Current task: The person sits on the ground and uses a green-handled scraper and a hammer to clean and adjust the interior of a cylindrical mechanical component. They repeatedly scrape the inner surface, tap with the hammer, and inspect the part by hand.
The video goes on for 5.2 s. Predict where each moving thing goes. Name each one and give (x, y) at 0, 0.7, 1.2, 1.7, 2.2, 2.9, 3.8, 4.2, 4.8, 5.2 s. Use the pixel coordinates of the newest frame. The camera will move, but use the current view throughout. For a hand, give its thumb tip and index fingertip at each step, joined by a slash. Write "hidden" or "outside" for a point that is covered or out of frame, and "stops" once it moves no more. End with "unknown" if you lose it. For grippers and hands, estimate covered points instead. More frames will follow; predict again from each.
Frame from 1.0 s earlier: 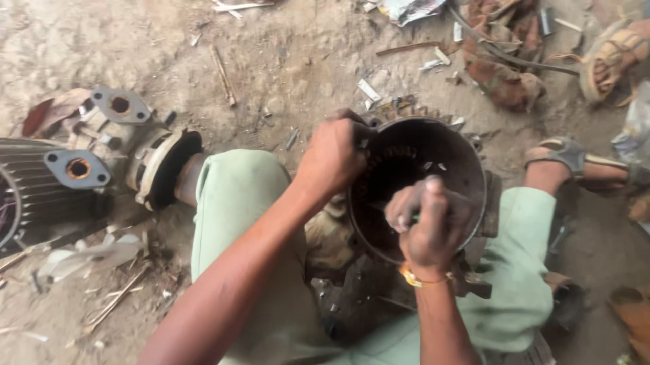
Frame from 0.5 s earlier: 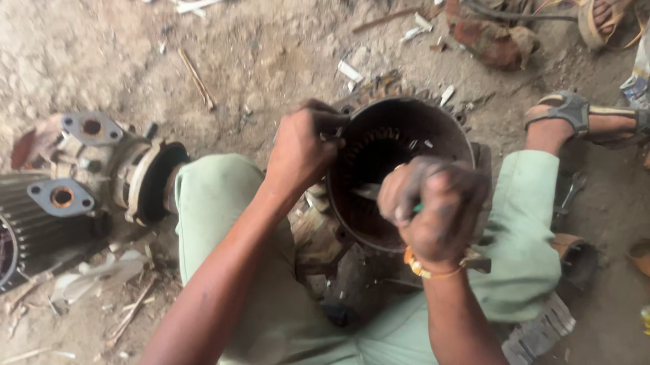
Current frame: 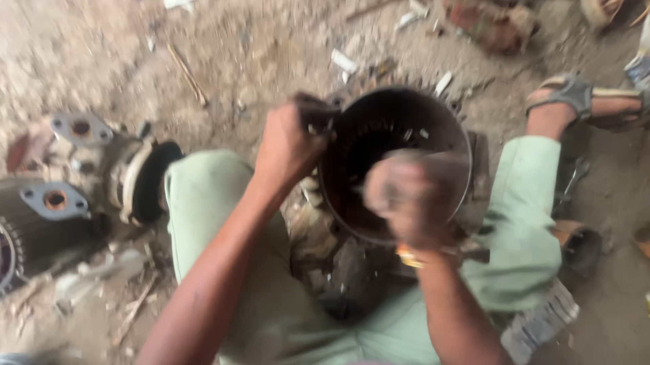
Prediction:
green-handled scraper: (384, 197) (401, 195) (403, 197) (402, 198) (401, 199) (385, 197) (391, 204) (398, 189) (413, 213) (392, 202)
right hand: (415, 162)/(397, 204) (414, 161)/(394, 202) (464, 176)/(424, 216) (371, 166)/(376, 203) (437, 164)/(407, 197) (410, 162)/(395, 195) (423, 168)/(400, 206) (415, 141)/(399, 187) (467, 178)/(439, 215) (403, 157)/(391, 196)

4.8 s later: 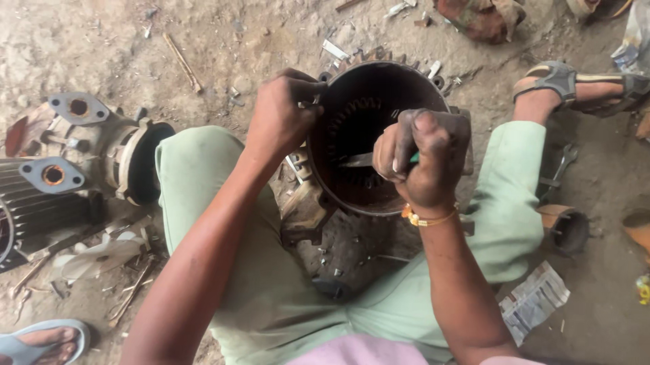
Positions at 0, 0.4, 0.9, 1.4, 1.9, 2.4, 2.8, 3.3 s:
green-handled scraper: (386, 159) (368, 153) (367, 158) (366, 161) (369, 155) (395, 139) (449, 262) (328, 229)
left hand: (318, 108)/(324, 85) (317, 107)/(324, 84) (313, 107)/(321, 85) (319, 108)/(325, 85) (315, 109)/(321, 85) (317, 107)/(324, 81) (350, 156)/(365, 148) (376, 153)/(383, 146)
right hand: (434, 122)/(413, 166) (376, 108)/(370, 153) (374, 128)/(366, 163) (373, 121)/(365, 158) (381, 121)/(370, 164) (437, 129)/(418, 162) (477, 255)/(465, 256) (356, 228)/(367, 208)

